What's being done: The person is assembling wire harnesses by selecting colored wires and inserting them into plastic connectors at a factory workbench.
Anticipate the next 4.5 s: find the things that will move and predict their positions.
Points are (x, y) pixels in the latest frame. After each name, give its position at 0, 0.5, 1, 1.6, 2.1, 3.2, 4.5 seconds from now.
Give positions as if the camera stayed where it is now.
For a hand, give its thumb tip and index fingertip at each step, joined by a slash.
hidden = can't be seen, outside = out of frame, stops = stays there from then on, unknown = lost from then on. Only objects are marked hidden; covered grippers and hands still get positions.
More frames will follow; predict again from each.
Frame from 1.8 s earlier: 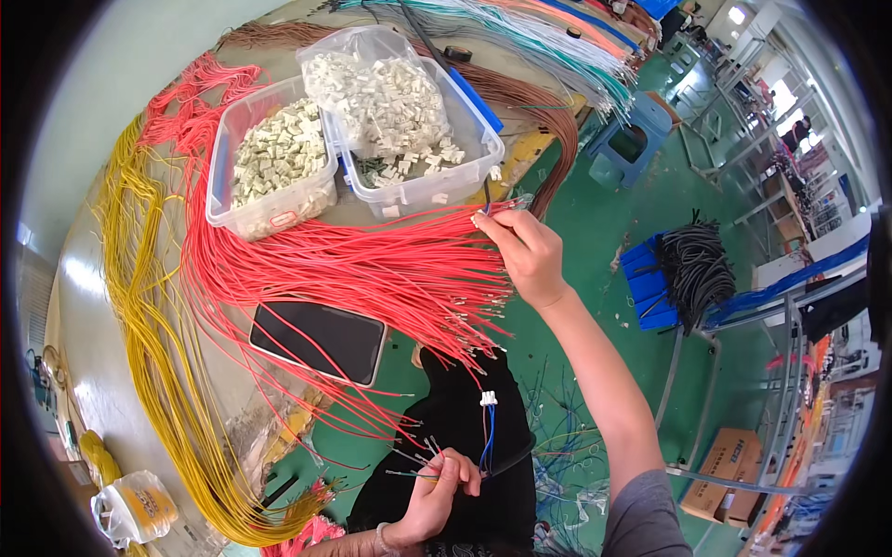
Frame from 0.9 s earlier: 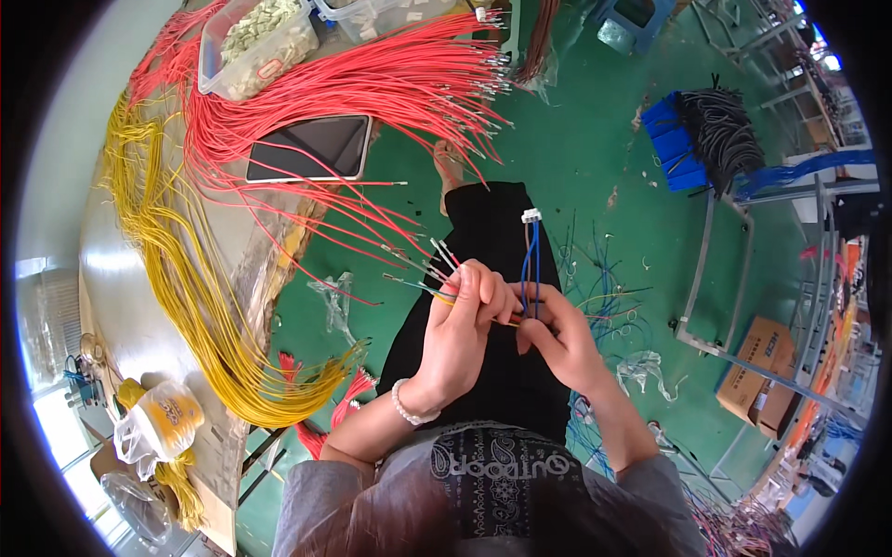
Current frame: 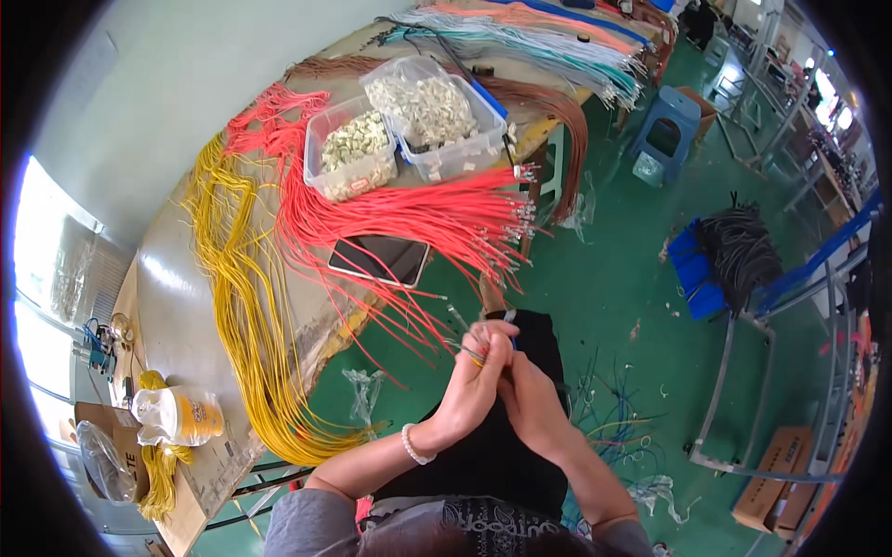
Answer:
multicolored wire harness: (488, 348) (558, 341) (549, 344) (547, 356) (546, 343) (545, 346) (556, 348)
left hand: (509, 345)/(511, 332) (451, 136)/(451, 126) (455, 133)/(453, 123) (441, 104)/(450, 99) (418, 128)/(419, 123) (417, 83)/(414, 89) (436, 115)/(429, 115)
right hand: (506, 373)/(505, 354) (566, 345)/(550, 347) (549, 354)/(536, 352) (549, 365)/(535, 362) (550, 353)/(537, 352) (547, 355)/(535, 353) (558, 364)/(545, 359)

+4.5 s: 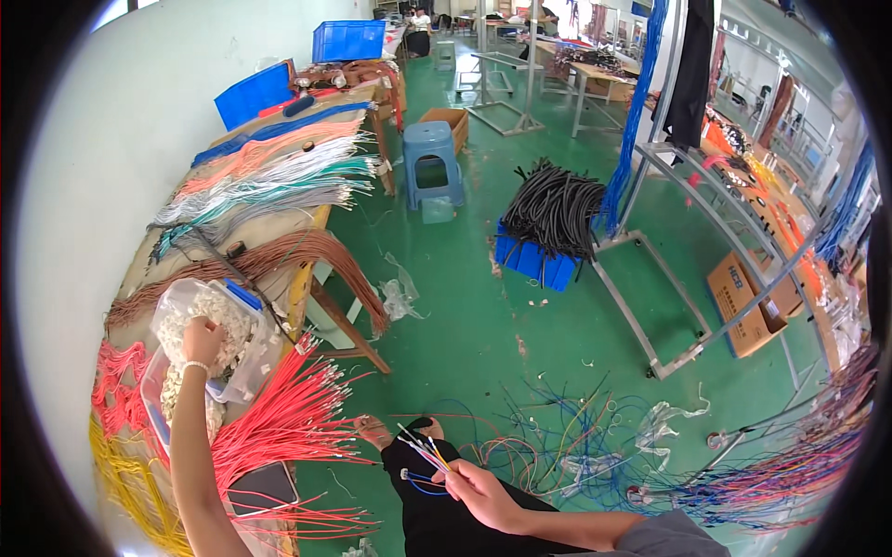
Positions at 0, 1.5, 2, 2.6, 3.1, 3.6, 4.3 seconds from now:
multicolored wire harness: (436, 466) outside (477, 555) (478, 556) (481, 554) (463, 554) (463, 551)
left hand: (216, 330)/(212, 333) outside outside outside/(442, 555) outside outside/(428, 553) (428, 556)/(425, 550)
right hand: (448, 477)/(436, 480) outside (469, 553)/outside (468, 554)/(473, 556) (473, 551)/(475, 551) outside/(464, 548) (466, 547)/(472, 547)

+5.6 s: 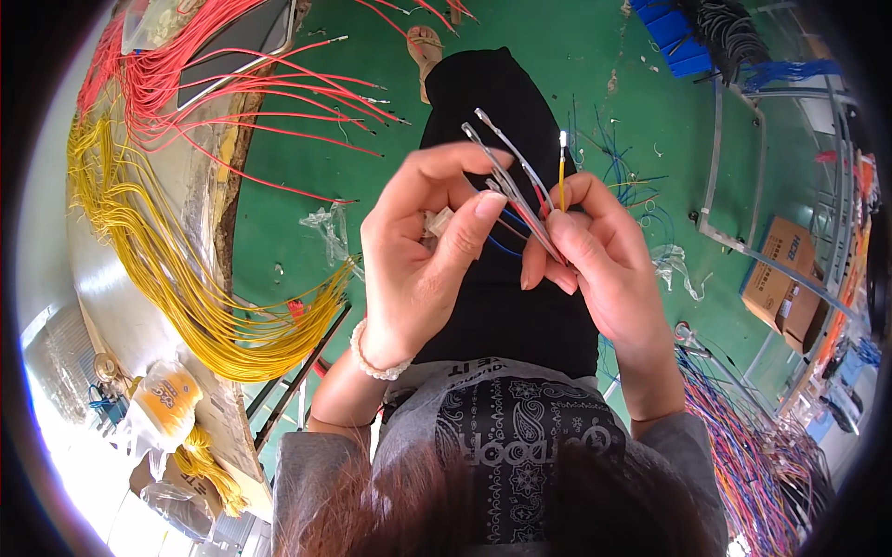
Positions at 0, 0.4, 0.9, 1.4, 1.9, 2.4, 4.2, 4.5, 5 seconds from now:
multicolored wire harness: (541, 223) (535, 211) (535, 224) (548, 221) (554, 225) (556, 225) (558, 208) (562, 201) (545, 213)
handful of white plastic connectors: (436, 224) (441, 238) (438, 240) (445, 240) (455, 239) (450, 244) (442, 236) (429, 238) (437, 237)
white plastic connector: hidden hidden hidden hidden (455, 194) (470, 194) (494, 200) (514, 173) (495, 199)
left hand: (491, 196)/(471, 156) (491, 217)/(474, 199) (488, 217)/(475, 208) (498, 214)/(488, 208) (445, 204)/(485, 164) (471, 201)/(490, 164) (490, 206)/(495, 193) (466, 203)/(468, 179) (487, 199)/(467, 197)
right hand: (561, 210)/(546, 213) (549, 209)/(541, 224) (534, 243)/(547, 239) (538, 234)/(550, 229) (550, 230)/(547, 238) (546, 238)/(539, 241) (552, 208)/(534, 202) (571, 195)/(562, 201) (543, 226)/(557, 229)

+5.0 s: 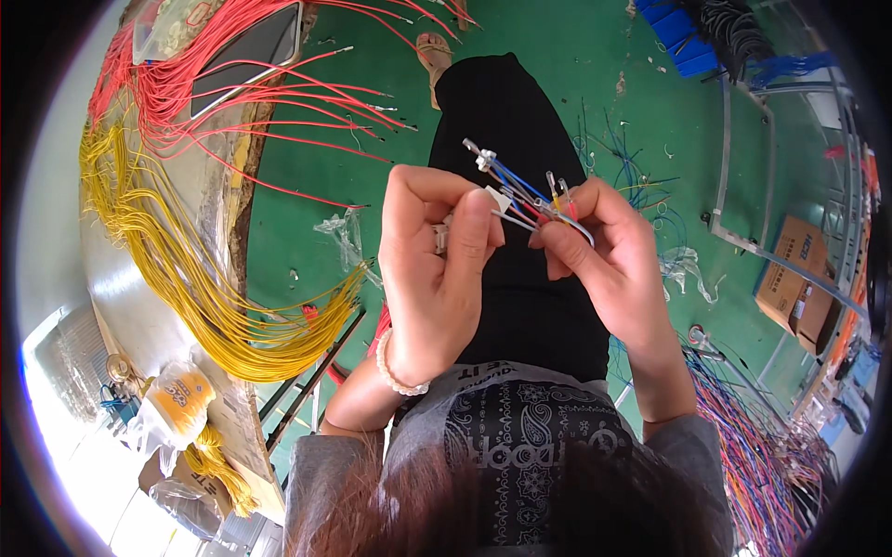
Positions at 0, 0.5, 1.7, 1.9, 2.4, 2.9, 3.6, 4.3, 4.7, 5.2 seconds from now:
multicolored wire harness: (546, 213) (566, 229) (581, 219) (578, 220) (579, 221) (583, 224) (586, 234) (567, 226) (571, 209) (559, 230)
handful of white plastic connectors: (440, 238) (432, 254) (468, 240) (464, 239) (462, 238) (459, 240) (462, 240) (477, 242) (427, 209) (446, 227)
white plastic connector: (498, 201) (498, 195) (601, 173) (593, 179) (594, 179) (603, 192) (600, 210) (575, 200) (591, 232) (575, 239)
white plastic connector: hidden hidden (469, 210) (475, 213) (492, 215) (500, 223) (503, 227) (514, 231) (462, 188) (483, 216)
left hand: (488, 200)/(469, 198) (483, 220)/(475, 205) (472, 199)/(482, 174) (470, 203)/(485, 185) (475, 205)/(483, 192) (501, 227)/(486, 206) (506, 233)/(489, 214) (516, 233)/(498, 214) (455, 185)/(452, 180) (478, 213)/(472, 199)
right hand: (546, 227)/(560, 229) (581, 207)/(567, 226) (551, 208)/(553, 219) (553, 210)/(556, 222) (552, 205)/(557, 224) (554, 205)/(570, 236) (556, 205)/(585, 253) (557, 210)/(566, 235) (560, 229)/(561, 243) (537, 245)/(544, 261)

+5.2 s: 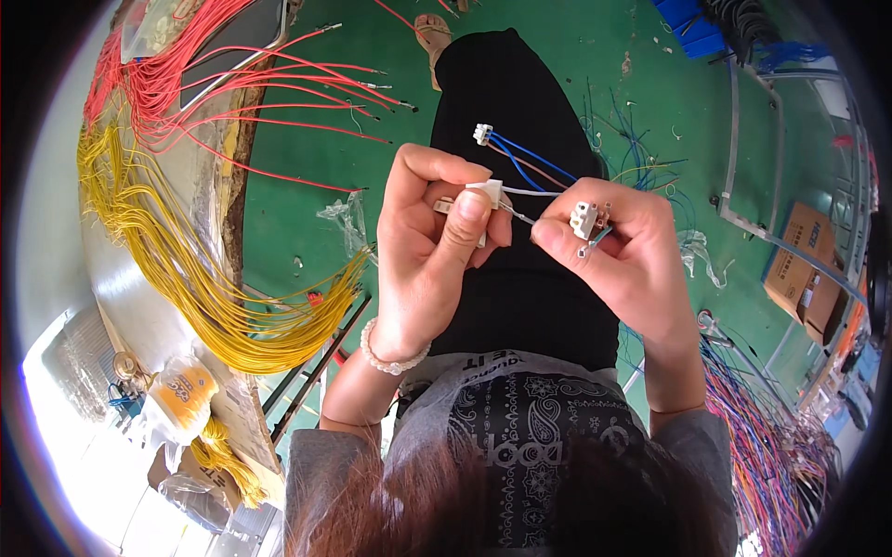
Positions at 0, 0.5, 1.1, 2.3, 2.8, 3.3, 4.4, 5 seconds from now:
multicolored wire harness: (569, 209) (564, 209) (555, 170) (511, 204) (507, 186) (512, 187) (493, 202) (478, 193)
handful of white plastic connectors: (445, 206) (459, 218) (396, 196) (417, 228) (413, 232) (389, 230) (418, 213) (386, 205)
white plastic connector: (585, 219) (585, 216) (573, 158) hidden hidden hidden hidden hidden
white plastic connector: (485, 194) (505, 208) (428, 169) (466, 176) hidden hidden hidden hidden
left hand: (478, 190)/(472, 176) (509, 213)/(488, 190) (419, 168)/(422, 152) (469, 206)/(460, 195) (487, 209)/(474, 185) (452, 190)/(453, 177) (477, 188)/(471, 193) (430, 163)/(425, 180)
right hand: (545, 225)/(552, 242) (543, 225)/(553, 246) (581, 172)/(566, 170) (501, 230)/(514, 208) (524, 188)/(501, 196) (539, 173)/(506, 155) (519, 207)/(503, 195) (505, 203)/(502, 188)

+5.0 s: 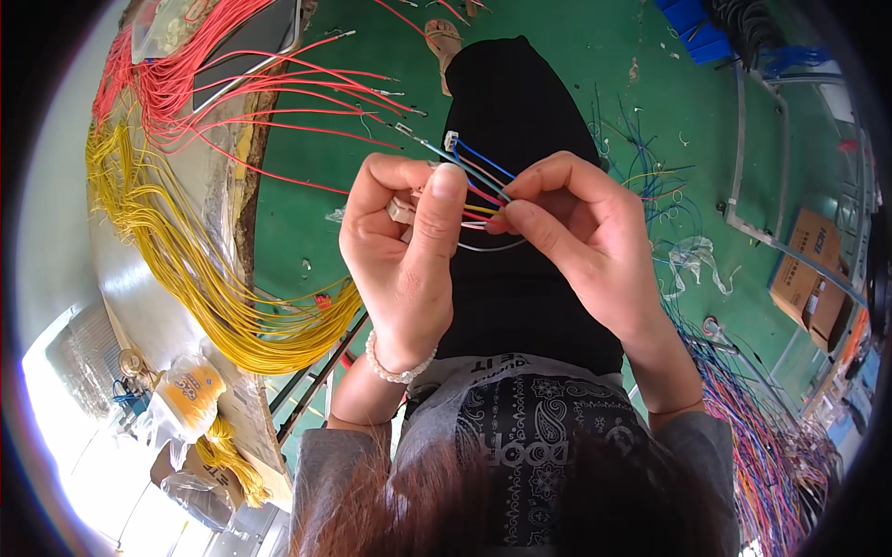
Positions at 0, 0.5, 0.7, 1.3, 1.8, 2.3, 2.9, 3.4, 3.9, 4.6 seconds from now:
multicolored wire harness: (491, 202) (494, 216) (485, 193) (515, 224) (524, 237) (531, 236) (519, 234) (510, 226) (514, 238) (518, 236)
handful of white plastic connectors: (401, 212) (407, 225) (416, 229) (418, 233) (419, 237) (420, 244) (418, 258) (395, 243) (404, 245) (408, 244)
white plastic connector: hidden hidden hidden (441, 203) (476, 213) (478, 221) (464, 224) (451, 226) (463, 233) (469, 236)
left hand: (444, 172)/(439, 188) (476, 195)/(458, 194) (487, 196)/(467, 192) (461, 217)/(454, 175) (481, 227)/(489, 181) (485, 233)/(494, 188) (478, 241)/(490, 206) (449, 220)/(463, 193) (452, 224)/(472, 201) (458, 228)/(478, 214)
right hand: (516, 211)/(513, 196) (516, 229)/(516, 218) (494, 225)/(497, 209) (523, 221)/(524, 218) (520, 242)/(533, 240) (525, 249)/(541, 241) (497, 250)/(518, 244) (542, 215)/(538, 231) (541, 237)/(544, 247) (536, 231)/(538, 248)

